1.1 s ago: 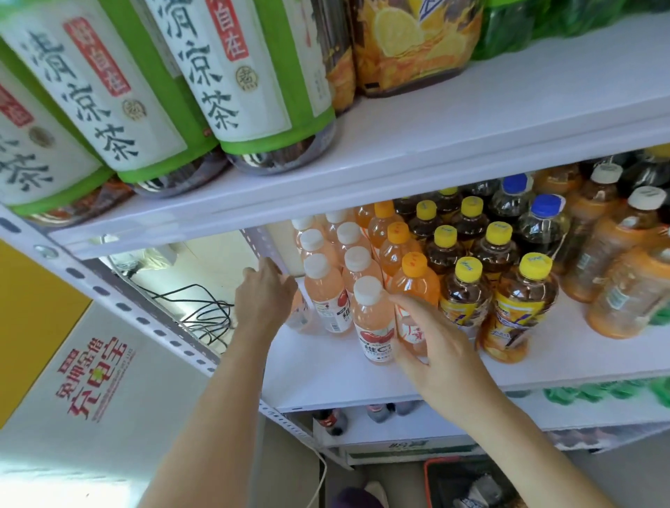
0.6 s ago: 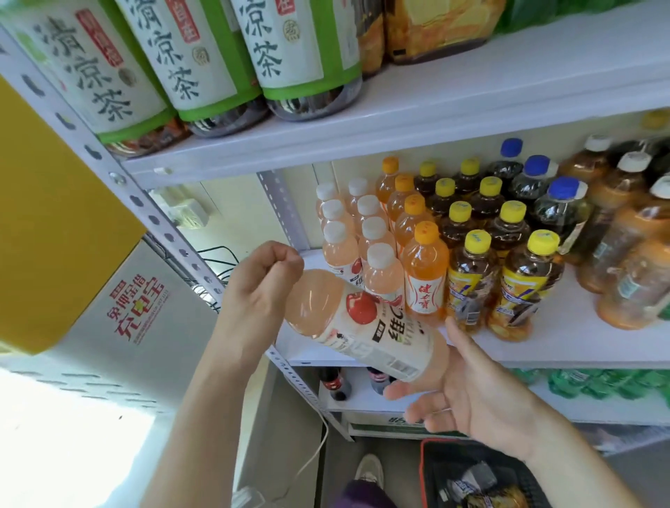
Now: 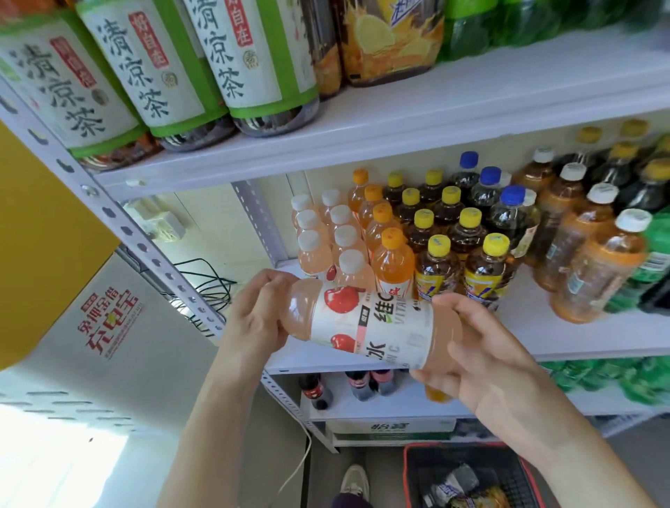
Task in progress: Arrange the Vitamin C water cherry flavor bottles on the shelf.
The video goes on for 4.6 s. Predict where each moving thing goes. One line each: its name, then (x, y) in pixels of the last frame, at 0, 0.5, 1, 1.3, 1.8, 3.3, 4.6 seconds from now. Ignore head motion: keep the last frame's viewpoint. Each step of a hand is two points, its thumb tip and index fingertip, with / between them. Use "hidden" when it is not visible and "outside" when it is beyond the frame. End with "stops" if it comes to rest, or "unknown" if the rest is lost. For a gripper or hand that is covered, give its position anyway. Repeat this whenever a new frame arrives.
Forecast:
pink cherry Vitamin C water bottle with white cap: (364, 323) (382, 315) (374, 320) (370, 324) (353, 337) (321, 295) hidden
left hand: (282, 283)/(298, 295) (313, 270)/(318, 274) (362, 297)/(342, 266) (345, 273)/(337, 257) (338, 306)/(316, 286) (333, 295)/(315, 254) (380, 244)/(377, 221)
right hand: (442, 362)/(423, 312) (445, 339)/(434, 300) (438, 339)/(408, 313) (396, 379)/(402, 321) (379, 403)/(392, 338) (353, 282)/(353, 246) (467, 252)/(488, 214)

